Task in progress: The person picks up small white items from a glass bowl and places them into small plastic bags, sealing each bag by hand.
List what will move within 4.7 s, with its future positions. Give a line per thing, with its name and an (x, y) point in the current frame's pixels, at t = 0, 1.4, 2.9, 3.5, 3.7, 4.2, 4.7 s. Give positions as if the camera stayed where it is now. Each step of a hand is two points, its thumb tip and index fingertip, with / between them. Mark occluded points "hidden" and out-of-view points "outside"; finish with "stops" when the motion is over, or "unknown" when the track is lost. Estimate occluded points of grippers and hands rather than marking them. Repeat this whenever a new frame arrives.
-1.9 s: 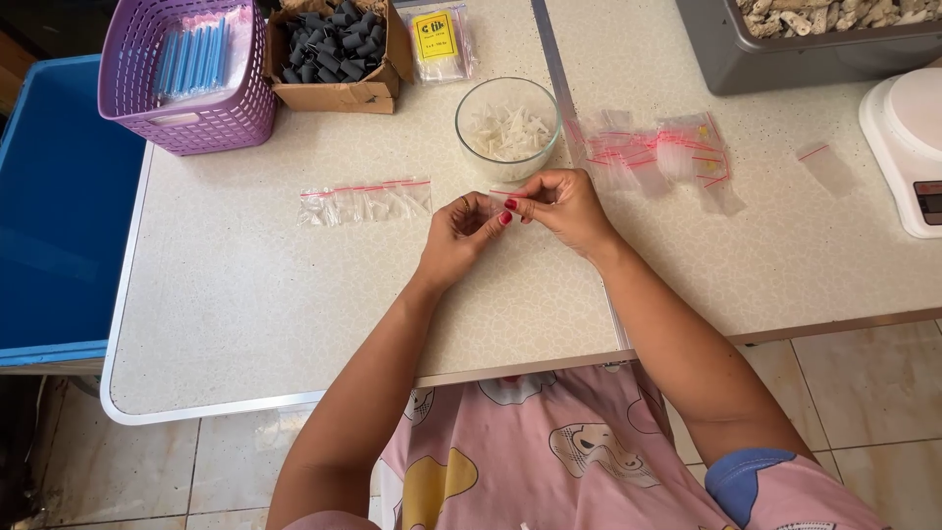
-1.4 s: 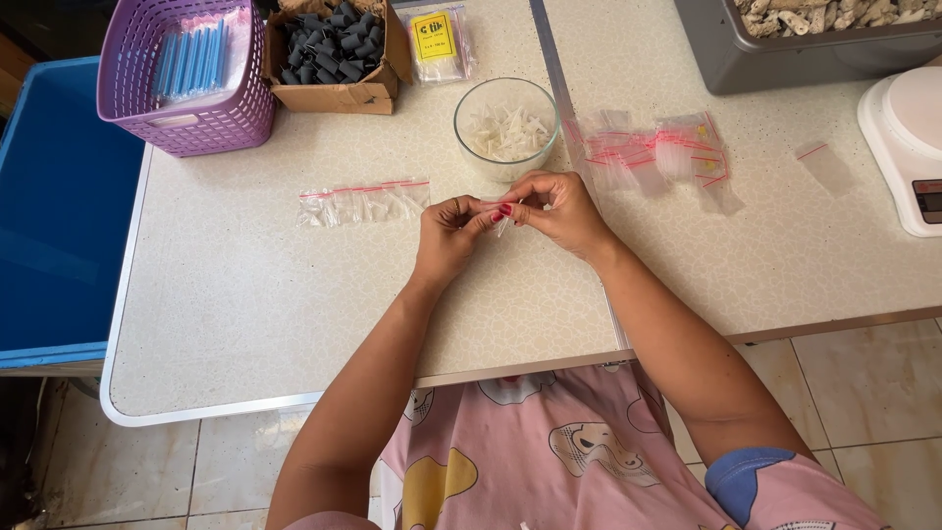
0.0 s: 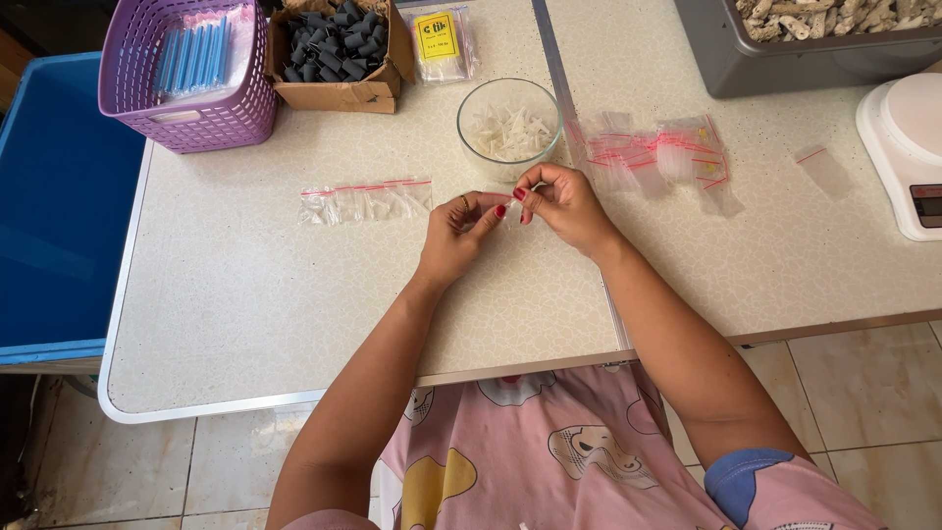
small clear zip bag with red seal: (509, 208) (503, 215) (503, 219) stops
right hand: (515, 191)/(515, 192) (499, 216)/(502, 219) (500, 241)/(506, 232) (498, 243)/(506, 232) (496, 244)/(506, 231) (496, 245)/(508, 234) (491, 237)/(498, 235)

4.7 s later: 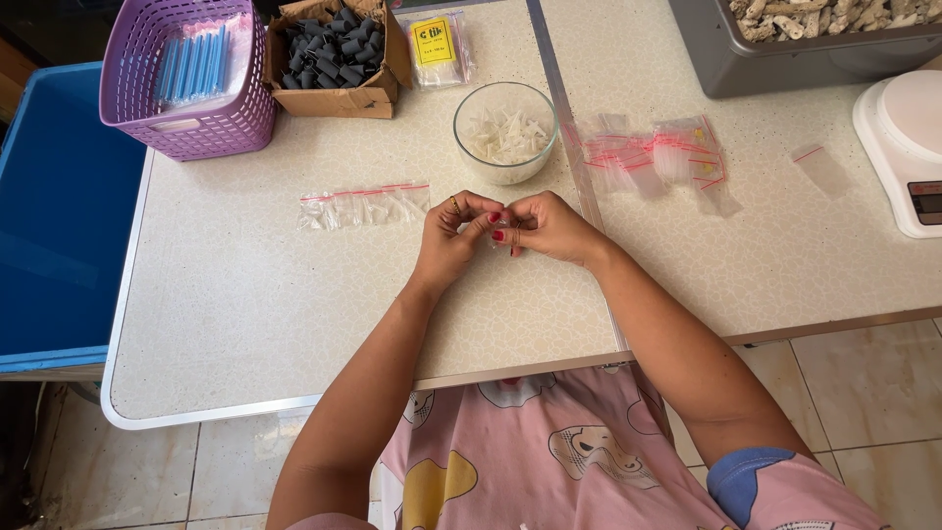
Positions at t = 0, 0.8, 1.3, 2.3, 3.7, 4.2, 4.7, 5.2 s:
small clear zip bag with red seal: (500, 228) (496, 218) (499, 207) (497, 215) (503, 223) (507, 220) (507, 231) (506, 220)
left hand: (502, 215)/(501, 208) (490, 199)/(501, 196) (513, 220)/(500, 206) (495, 209)/(492, 208) (512, 223)/(500, 220) (509, 222)/(505, 215) (524, 246)/(504, 226) (502, 217)/(499, 223)
right hand: (489, 239)/(496, 237) (495, 232)/(502, 231) (493, 211)/(500, 218) (498, 206)/(500, 200) (502, 219)/(495, 208) (506, 220)/(505, 212) (509, 242)/(511, 233) (512, 227)/(514, 215)

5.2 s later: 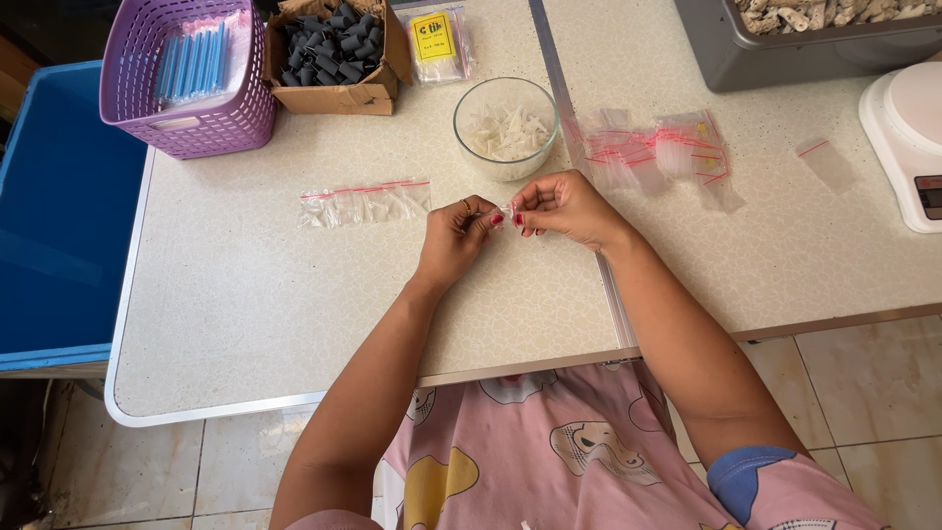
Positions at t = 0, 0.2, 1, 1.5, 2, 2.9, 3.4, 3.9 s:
small clear zip bag with red seal: (506, 216) (505, 218) (502, 210) (506, 204) (498, 215) (491, 218) (491, 217) (481, 213)
small white plastic piece: hidden hidden hidden hidden hidden hidden (508, 139) (525, 126)
left hand: (502, 214)/(499, 220) (501, 212)/(496, 227) (504, 217)/(496, 206) (496, 203)/(499, 199) (520, 239)/(506, 195) (514, 227)/(504, 204) (516, 222)/(506, 200) (507, 217)/(491, 198)
right hand: (512, 224)/(514, 211) (510, 215)/(514, 214) (516, 211)/(519, 197) (518, 198)/(521, 194) (514, 209)/(521, 198) (521, 151)/(518, 132) (541, 127)/(510, 138) (527, 119)/(512, 112)

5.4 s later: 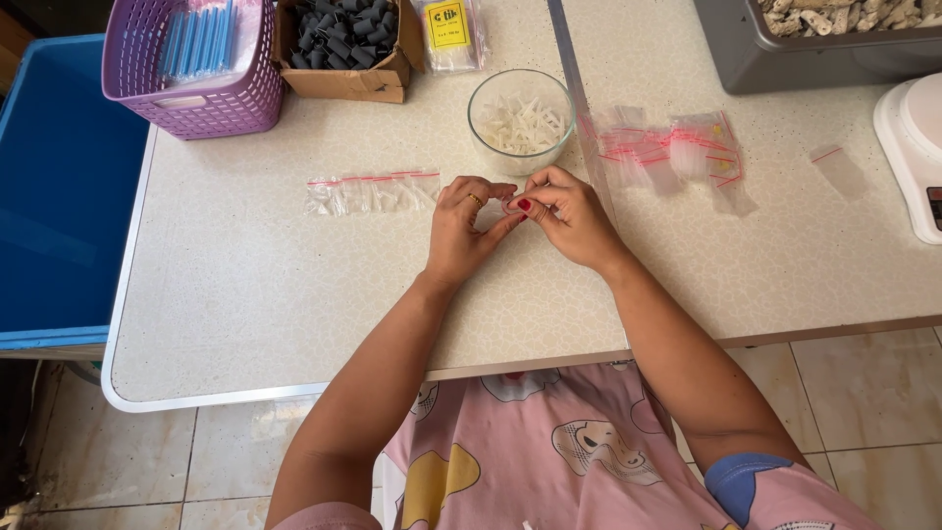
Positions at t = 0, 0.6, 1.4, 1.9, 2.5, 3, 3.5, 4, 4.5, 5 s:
small clear zip bag with red seal: (496, 212) (496, 214) (522, 188) (527, 190) (521, 185) (514, 208) stops
left hand: (523, 215)/(512, 194) (530, 229)/(513, 187) (500, 189)/(507, 192) (511, 196)/(507, 194) (513, 198)/(502, 182) (506, 194)/(504, 191) (504, 191)/(501, 192) (509, 196)/(505, 198) stops
right hand: (517, 198)/(510, 206) (509, 215)/(513, 211) (540, 180)/(543, 176) (541, 179)/(545, 172) (540, 188)/(540, 164) (532, 197)/(530, 187) (531, 197)/(529, 190) (536, 200)/(533, 198) (532, 204)/(529, 199) (525, 203)/(523, 201)

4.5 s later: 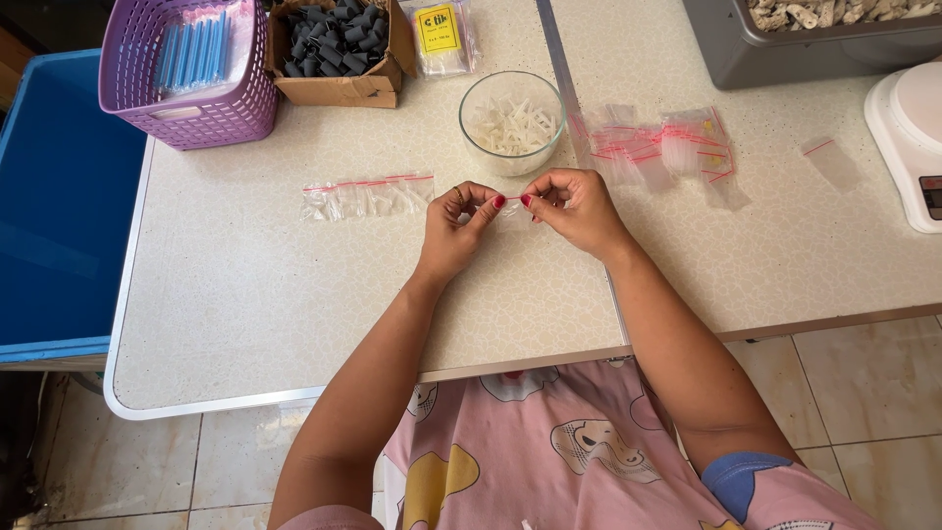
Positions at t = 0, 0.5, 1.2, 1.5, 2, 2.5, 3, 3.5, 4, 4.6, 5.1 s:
small clear zip bag with red seal: (511, 211) (511, 212) (512, 213) (511, 216) (512, 221) (510, 203) (415, 182) (304, 205) (319, 207) stops
left hand: (505, 200)/(501, 202) (506, 201)/(502, 204) (510, 204)/(506, 202) (510, 206)/(506, 205) (512, 206)/(508, 204) (501, 196)/(499, 190) (405, 158)/(408, 160) (291, 183)/(285, 188) (355, 181)/(316, 167) (347, 162)/(309, 143) (386, 165)/(368, 150)
right hand: (525, 204)/(522, 200) (519, 204)/(517, 202) (519, 208)/(518, 206) (513, 209)/(513, 203) (514, 210)/(515, 210) (490, 221)/(494, 206) (498, 237)/(498, 224) (501, 231)/(501, 223) (511, 226)/(509, 222) (630, 178)/(648, 159) (652, 172)/(643, 176)

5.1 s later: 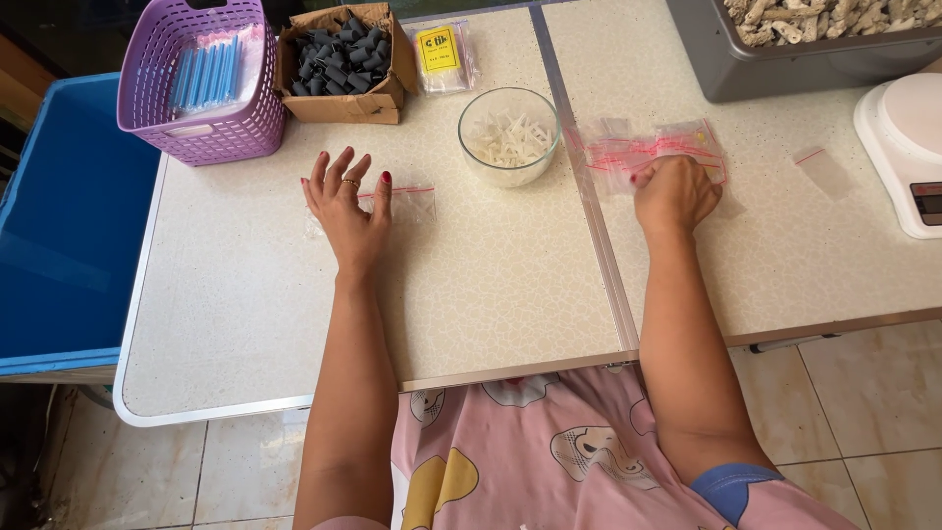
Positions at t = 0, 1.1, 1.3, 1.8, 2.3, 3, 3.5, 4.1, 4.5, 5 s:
small clear zip bag with red seal: hidden (518, 197) (512, 207) (507, 212) (515, 197) (513, 210) (515, 197) (511, 204) (500, 206) (499, 215)
left hand: (390, 173)/(372, 159) (527, 210)/(517, 191) (518, 210)/(515, 203) (518, 212)/(512, 217) (511, 205)/(510, 204) (507, 205)/(503, 210) (511, 204)/(504, 209) (505, 201)/(500, 205) (512, 203)/(499, 185) (511, 207)/(496, 210)
right hand: (650, 178)/(641, 182) (518, 190)/(528, 183) (506, 200)/(511, 195) (512, 199)/(517, 199) (523, 183)/(527, 185) (513, 203)/(514, 204) (518, 192)/(519, 198) (515, 202)/(514, 196) (508, 215)/(509, 200) (502, 233)/(500, 217)

